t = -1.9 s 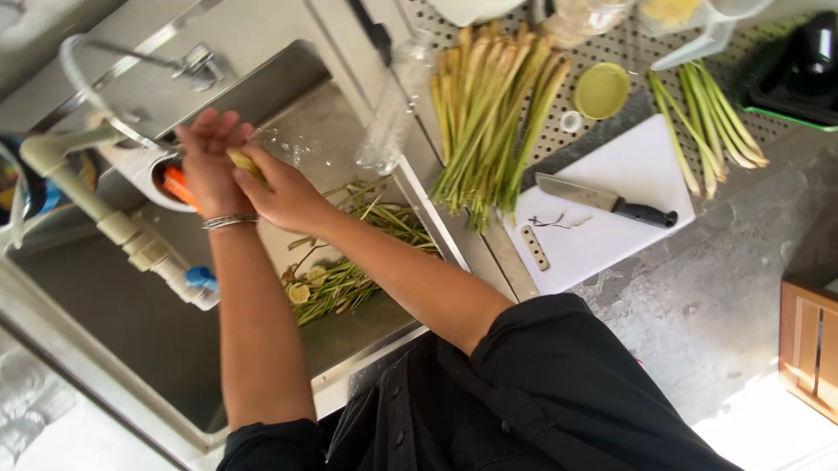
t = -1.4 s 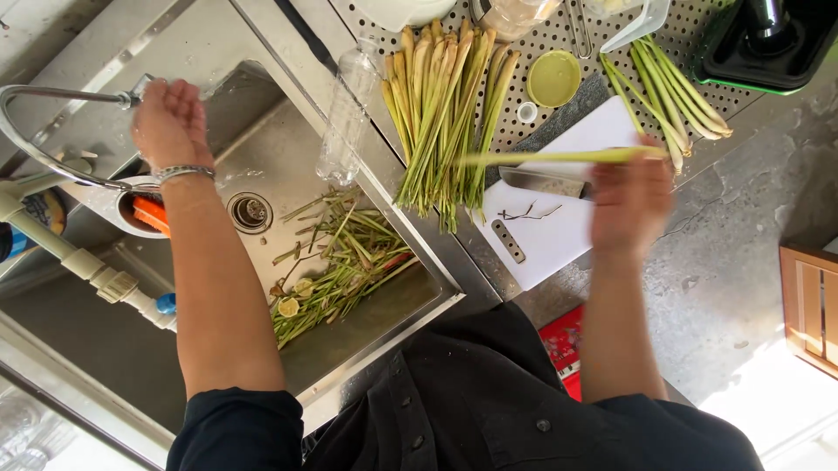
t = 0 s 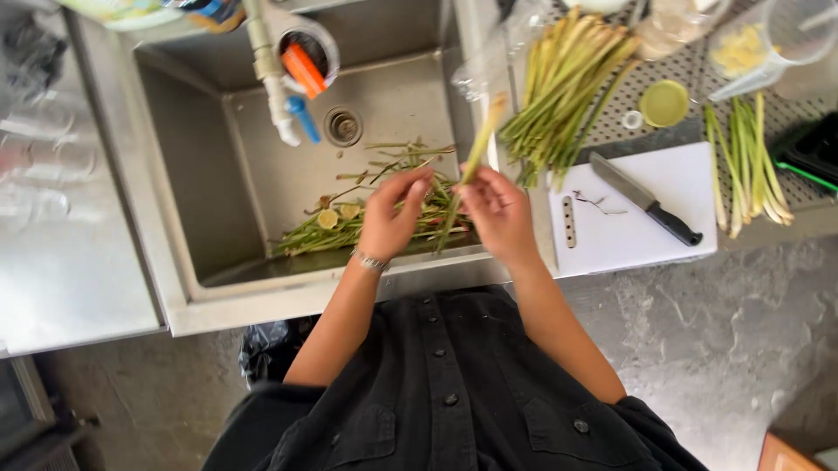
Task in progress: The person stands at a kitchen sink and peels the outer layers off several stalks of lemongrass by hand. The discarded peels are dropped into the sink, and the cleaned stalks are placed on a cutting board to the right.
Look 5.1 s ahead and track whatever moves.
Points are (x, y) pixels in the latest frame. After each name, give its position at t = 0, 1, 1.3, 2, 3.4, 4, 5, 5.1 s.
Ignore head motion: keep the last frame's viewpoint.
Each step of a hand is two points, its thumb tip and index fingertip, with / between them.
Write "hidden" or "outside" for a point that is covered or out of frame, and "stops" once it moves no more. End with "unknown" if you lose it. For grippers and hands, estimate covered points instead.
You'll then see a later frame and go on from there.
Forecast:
lemongrass stalk: (473, 164) (368, 222) (322, 211) (340, 181) (362, 193) (368, 170) (766, 144) (766, 144)
left hand: (420, 182)/(431, 169) (357, 240)/(357, 228) (315, 223)/(320, 214) (301, 186)/(293, 180) (313, 236)/(321, 221) (316, 212)/(342, 195) (409, 209)/(412, 202) (414, 210)/(417, 204)
right hand: (459, 190)/(462, 167) (401, 211)/(418, 224) (461, 153)/(466, 171) (380, 274)/(376, 253) (417, 161)/(403, 175) (420, 200)/(415, 190) (733, 135)/(736, 135) (640, 113)/(639, 114)

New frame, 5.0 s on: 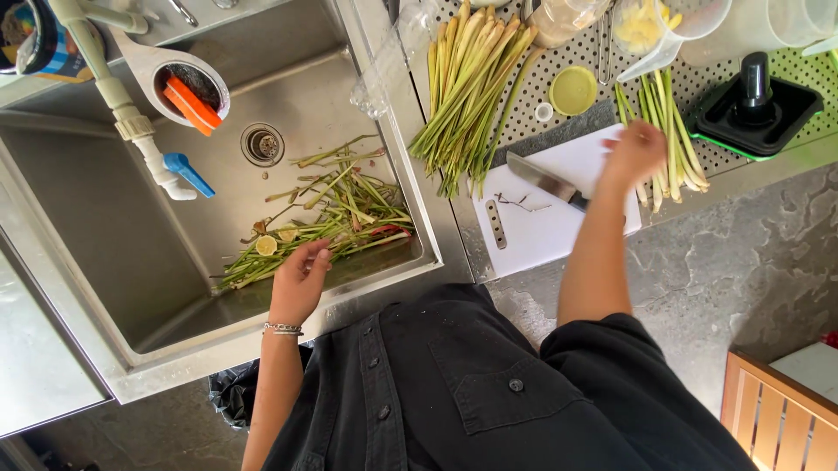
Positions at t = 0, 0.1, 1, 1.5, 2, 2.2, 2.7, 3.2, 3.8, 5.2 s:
slender curved lemongrass stalk: (512, 102) (512, 102) (323, 228) (266, 232) (275, 302) (256, 309) (306, 289) (316, 291) (317, 291) (312, 261)
left hand: (324, 253)/(328, 243) (329, 253)/(333, 243) (286, 271)/(288, 263) (234, 304)/(219, 276) (226, 364)/(235, 348) (207, 371)/(215, 356) (256, 345)/(257, 334) (267, 334)/(273, 333) (266, 336)/(275, 336) (253, 327)/(247, 309)
right hand: (638, 123)/(641, 121) (546, 110)/(547, 110) (306, 290)/(310, 287) (273, 326)/(273, 331) (409, 168)/(405, 176) (393, 184)/(384, 184) (275, 306)/(270, 268) (286, 320)/(262, 303) (302, 315)/(273, 309) (258, 324)/(261, 327)

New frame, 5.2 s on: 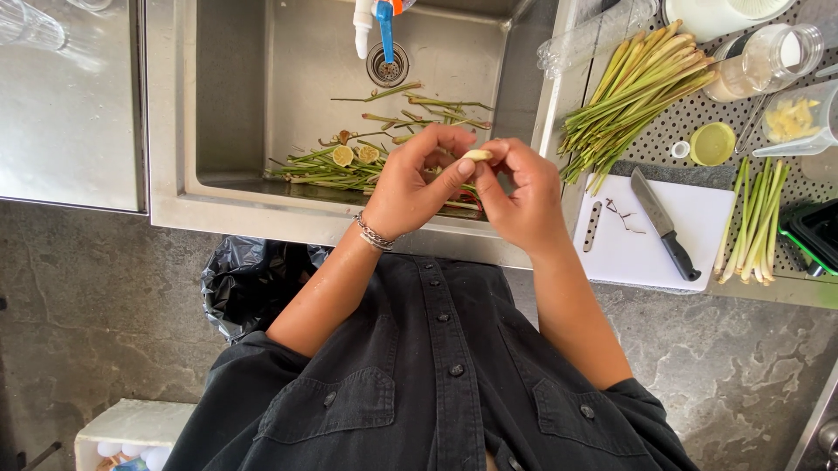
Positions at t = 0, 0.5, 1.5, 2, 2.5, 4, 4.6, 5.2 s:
slender curved lemongrass stalk: (471, 157) (470, 146) (478, 159) (603, 145) (513, 182) (474, 173) (413, 141) (343, 133)
left hand: (471, 161)/(470, 143) (468, 150)/(478, 140) (425, 131)/(451, 131) (276, 78)/(295, 71) (492, 167)/(502, 159) (464, 170)/(469, 164) (413, 123)/(415, 127) (373, 116)/(353, 123)
right hand: (476, 162)/(476, 165) (488, 148)/(487, 159) (494, 159)/(496, 150) (705, 143)/(715, 133) (554, 150)/(554, 138) (517, 169)/(508, 150) (485, 182)/(475, 185) (477, 174)/(490, 200)

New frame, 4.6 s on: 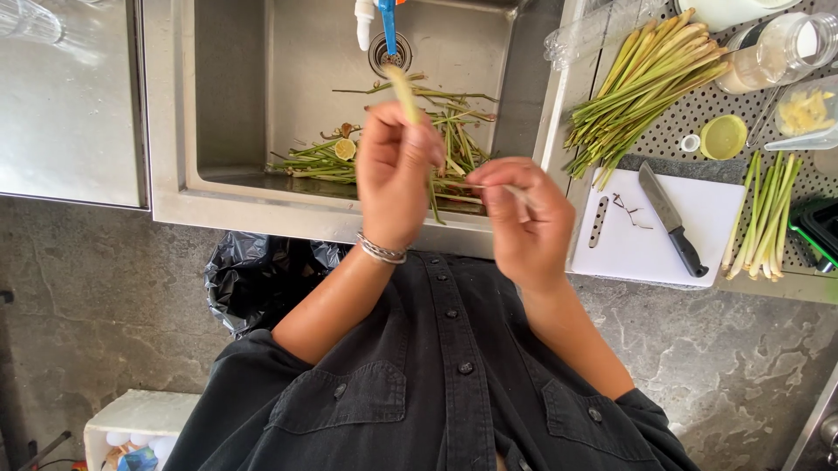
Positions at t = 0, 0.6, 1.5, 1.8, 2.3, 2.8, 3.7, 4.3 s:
slender curved lemongrass stalk: (416, 133) (345, 126) (763, 224) (763, 224) (763, 224) (763, 224) hidden hidden
thick lemongrass stalk: hidden hidden hidden hidden (686, 118) (511, 133) (445, 159) (472, 175)
left hand: (417, 119)/(420, 124) (376, 111)/(355, 118) (517, 188)/(521, 175) (493, 186)/(490, 178) (472, 185)/(472, 177) (520, 141)/(515, 134) (427, 159)/(442, 142) (474, 182)/(468, 167)
right hand: (492, 181)/(482, 184) (482, 169)/(495, 195) (786, 282)/(777, 292) (701, 129)/(692, 131) (691, 108)/(691, 109) (489, 171)/(496, 173) (447, 169)/(451, 151) (487, 171)/(482, 159)

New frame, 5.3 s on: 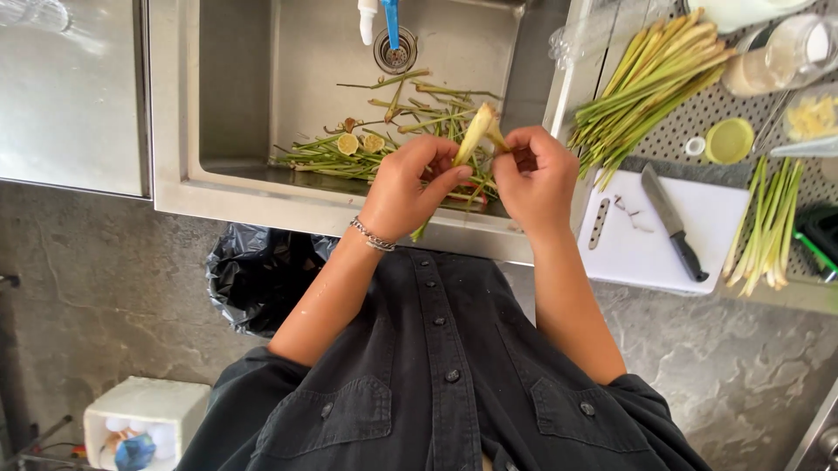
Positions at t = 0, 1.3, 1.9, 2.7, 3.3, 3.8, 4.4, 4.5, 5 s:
thick lemongrass stalk: (460, 160) (486, 135) (496, 130) (496, 135) (481, 113) (480, 119) (494, 137) (491, 140) (470, 141)
left hand: (464, 168)/(456, 158) (475, 144)/(482, 126) (487, 133)/(489, 128) (496, 149)/(491, 133) (484, 133)/(474, 108) (482, 143)/(480, 121) (477, 167)/(475, 160) (477, 174)/(475, 165) (488, 160)/(480, 138)
right hand: (511, 154)/(502, 148) (504, 138)/(488, 128) (499, 137)/(495, 135) (501, 144)/(504, 108) (473, 181)/(471, 176) (499, 165)/(489, 161) (518, 124)/(512, 111) (512, 129)/(524, 76) (508, 136)/(502, 116)

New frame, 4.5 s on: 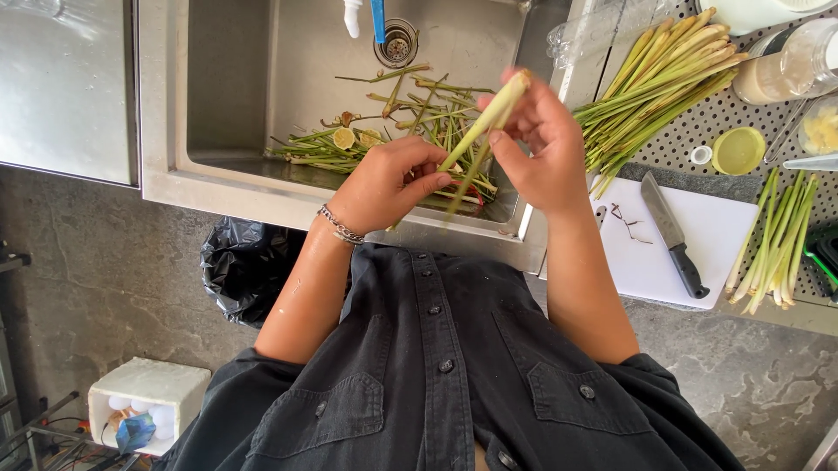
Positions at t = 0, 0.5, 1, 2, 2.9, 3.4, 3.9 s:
thick lemongrass stalk: (465, 144) (444, 144) (432, 140) (377, 84) (407, 92) (450, 95) (429, 113)
left hand: (450, 178)/(449, 169) (462, 165)/(455, 140) (446, 140)/(436, 147) (339, 41)/(380, 21) (422, 76)/(392, 70) (454, 132)/(462, 117) (438, 158)/(423, 166)
right hand: (488, 133)/(500, 76) (486, 140)/(479, 118) (486, 129)/(472, 119) (448, 133)/(429, 134) (440, 193)/(439, 178) (447, 171)/(442, 171) (479, 138)/(471, 125)

